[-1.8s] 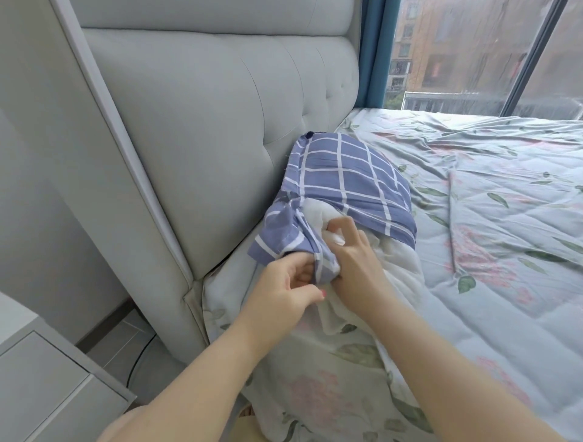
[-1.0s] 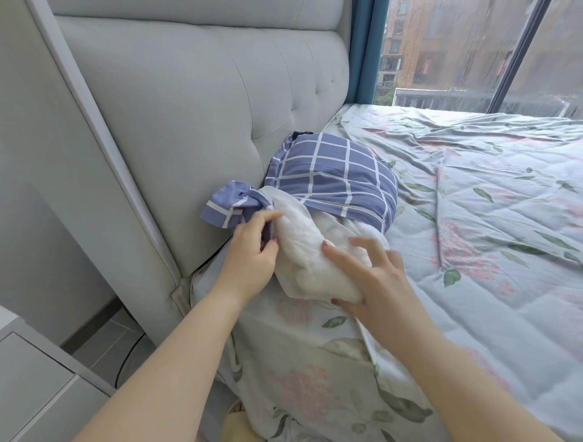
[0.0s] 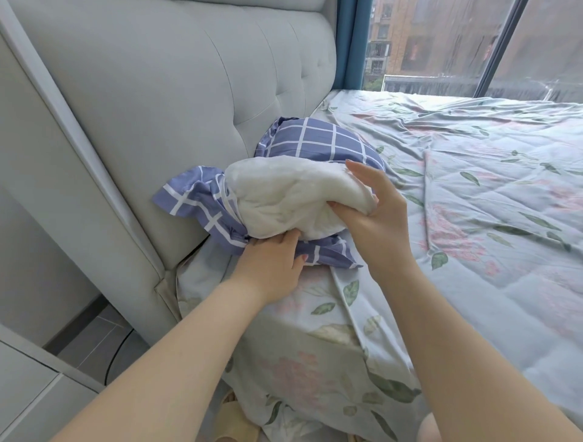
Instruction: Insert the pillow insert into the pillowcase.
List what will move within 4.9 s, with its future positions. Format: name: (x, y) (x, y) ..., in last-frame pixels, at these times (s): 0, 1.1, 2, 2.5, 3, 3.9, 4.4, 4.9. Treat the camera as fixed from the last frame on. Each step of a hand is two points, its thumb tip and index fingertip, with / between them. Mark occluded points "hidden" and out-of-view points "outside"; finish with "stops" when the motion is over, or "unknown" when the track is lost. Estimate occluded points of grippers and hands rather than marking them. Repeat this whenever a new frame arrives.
white pillow insert: (296, 196) (290, 228) (285, 224) (318, 218) (351, 234) (375, 233) (363, 239) (363, 241)
blue checked pillowcase: (305, 150) (318, 183) (311, 184) (321, 170) (332, 194) (345, 202) (350, 205) (341, 214)
left hand: (304, 252)/(298, 234) (342, 243)/(339, 264) (321, 214)/(319, 256) (304, 225)/(297, 258) (312, 234)/(298, 280) (308, 195)/(285, 243) (301, 206)/(278, 245) (343, 215)/(342, 249)
right hand: (332, 202)/(347, 166) (347, 208)/(321, 268) (346, 207)/(324, 278) (402, 195)/(384, 252) (438, 186)/(407, 227) (340, 212)/(312, 264) (460, 193)/(415, 230) (361, 225)/(358, 237)

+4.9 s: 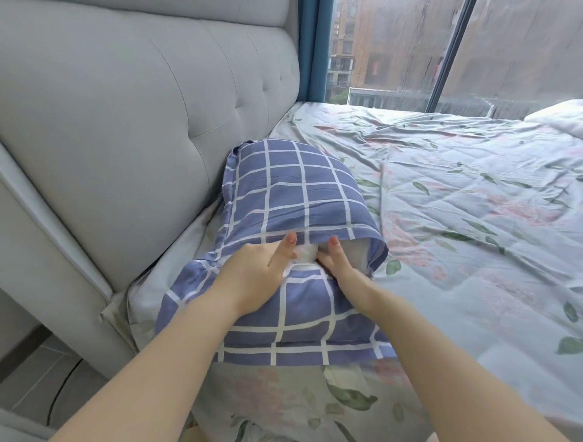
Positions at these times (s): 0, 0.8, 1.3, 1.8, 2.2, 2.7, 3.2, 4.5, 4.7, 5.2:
white pillow insert: (319, 253) (310, 260) (329, 232) (290, 288) (301, 280) (284, 241) (273, 257) (289, 252) (290, 244) (295, 236)
blue checked pillowcase: (296, 228) (296, 222) (373, 172) (384, 262) (388, 259) (404, 274) (403, 298) (392, 288) (377, 279) (385, 270)
left hand: (294, 230)/(297, 262) (265, 244)/(250, 244) (275, 197)/(263, 185) (249, 242)/(221, 243) (224, 252)/(245, 277) (237, 183)/(232, 214) (264, 256)/(235, 270) (276, 249)/(249, 258) (272, 237)/(250, 247) (272, 218)/(254, 223)
right hand: (318, 237)/(318, 249) (355, 218)/(349, 222) (386, 210)/(402, 224) (410, 239)/(402, 275) (338, 253)/(345, 264) (356, 231)/(376, 257) (308, 284)/(311, 244) (326, 308)/(317, 267) (315, 267)/(319, 239) (322, 265)/(327, 253)

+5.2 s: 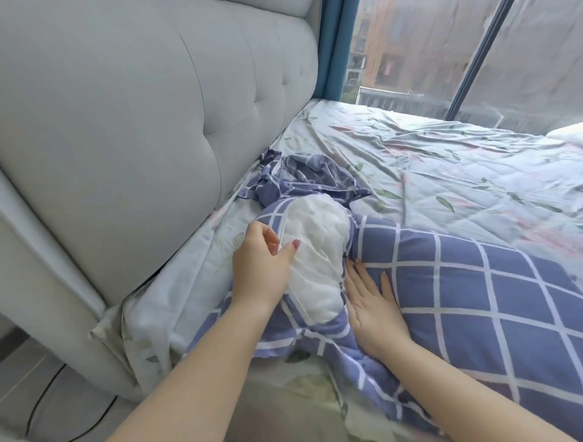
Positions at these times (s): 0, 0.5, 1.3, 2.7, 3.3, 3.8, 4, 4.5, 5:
white pillow insert: (316, 255) (318, 232) (305, 293) (315, 316) (336, 330) (338, 342) (332, 286) (332, 318) (339, 310)
blue checked pillowcase: (419, 305) (405, 281) (451, 348) (410, 328) (417, 325) (419, 327) (414, 298) (448, 355) (451, 359)
left hand: (295, 236)/(274, 241) (295, 235)/(280, 229) (281, 284)/(267, 260) (276, 258)/(279, 268) (300, 265)/(301, 271) (307, 292)/(305, 294) (323, 251)/(306, 247) (282, 268)/(295, 285) (296, 253)/(276, 283)
right hand: (343, 289)/(345, 272) (342, 264)/(344, 244) (348, 272)/(344, 281) (301, 287)/(297, 265) (333, 293)/(322, 271) (339, 302)/(331, 277) (331, 249)/(327, 237) (342, 321)/(335, 283) (502, 298)/(526, 271)

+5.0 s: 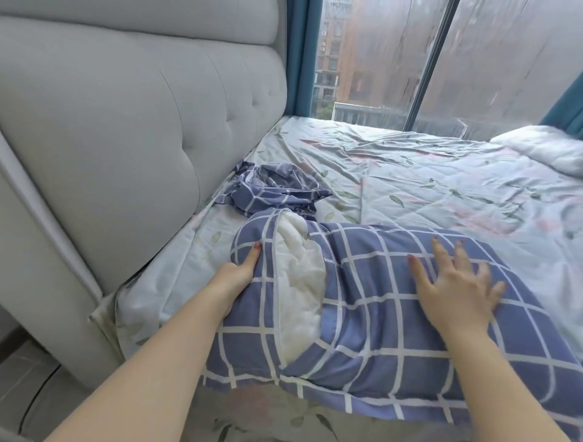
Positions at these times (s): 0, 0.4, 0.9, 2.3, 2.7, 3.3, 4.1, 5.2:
white pillow insert: (299, 283) (302, 283) (231, 257) (226, 252) (226, 260) (239, 253) (242, 253) (239, 244)
blue checked pillowcase: (383, 310) (373, 312) (317, 288) (318, 303) (314, 303) (313, 285) (320, 287) (324, 283)
left hand: (262, 239)/(250, 269) (272, 243)/(265, 254) (194, 230)/(177, 230) (295, 244)/(290, 226) (298, 259)/(294, 243) (301, 252)/(292, 226) (300, 271)/(295, 246) (323, 240)/(317, 220)
right hand: (413, 259)/(435, 240) (441, 259)/(498, 280) (410, 254)/(449, 265) (347, 250)/(347, 231) (347, 272)/(344, 258) (343, 255)/(347, 237) (356, 270)/(352, 248) (391, 281)/(385, 255)

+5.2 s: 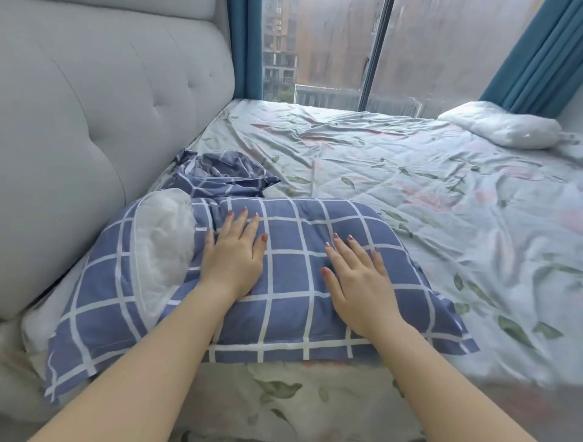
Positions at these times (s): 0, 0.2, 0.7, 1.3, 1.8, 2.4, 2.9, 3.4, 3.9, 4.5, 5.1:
white pillow insert: (162, 246) (166, 249) (168, 252) (165, 254) (156, 255) (148, 264) (152, 264) (158, 265) (166, 262) (156, 266) (154, 259)
blue checked pillowcase: (264, 278) (272, 282) (271, 292) (265, 288) (267, 292) (266, 300) (264, 301) (258, 293) (256, 290) (262, 293) (266, 292)
left hand: (261, 232)/(255, 211) (273, 230)/(270, 214) (286, 256)/(284, 243) (277, 239)/(272, 225) (283, 225)/(283, 222) (281, 245)/(282, 251) (275, 234)/(285, 251) (292, 229)/(294, 222) (274, 235)/(275, 223) (262, 236)/(263, 254) (236, 238)/(240, 237)
right hand: (329, 269)/(326, 242) (330, 244)/(327, 220) (336, 278)/(337, 253) (339, 223)/(343, 207) (312, 230)/(317, 221) (324, 237)/(324, 251) (323, 238)/(333, 259) (326, 221)/(333, 235) (329, 228)/(329, 234) (330, 241)/(324, 229) (342, 215)/(338, 217)

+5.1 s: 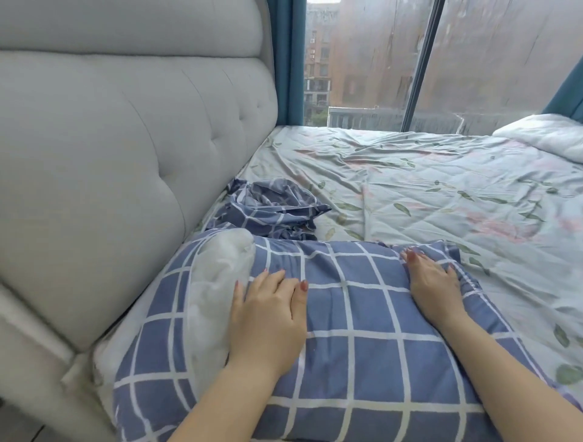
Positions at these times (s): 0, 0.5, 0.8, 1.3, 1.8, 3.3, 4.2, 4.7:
white pillow insert: (214, 296) (220, 305) (216, 319) (231, 328) (242, 334) (232, 328) (277, 269) (304, 193)
blue checked pillowcase: (328, 337) (331, 333) (317, 321) (302, 319) (316, 334) (323, 342) (330, 326) (369, 148)
left hand: (301, 280)/(301, 275) (193, 242)/(205, 252) (186, 231)/(208, 239) (192, 241)/(221, 249) (232, 260)/(262, 277) (213, 247)/(245, 252) (182, 219)/(241, 207) (258, 242)/(291, 219)
right hand: (410, 251)/(401, 251) (260, 260)/(251, 248) (213, 233)/(206, 243) (229, 255)/(230, 267) (293, 256)/(269, 272) (254, 308)/(256, 300) (338, 206)/(341, 187) (335, 85)/(317, 71)

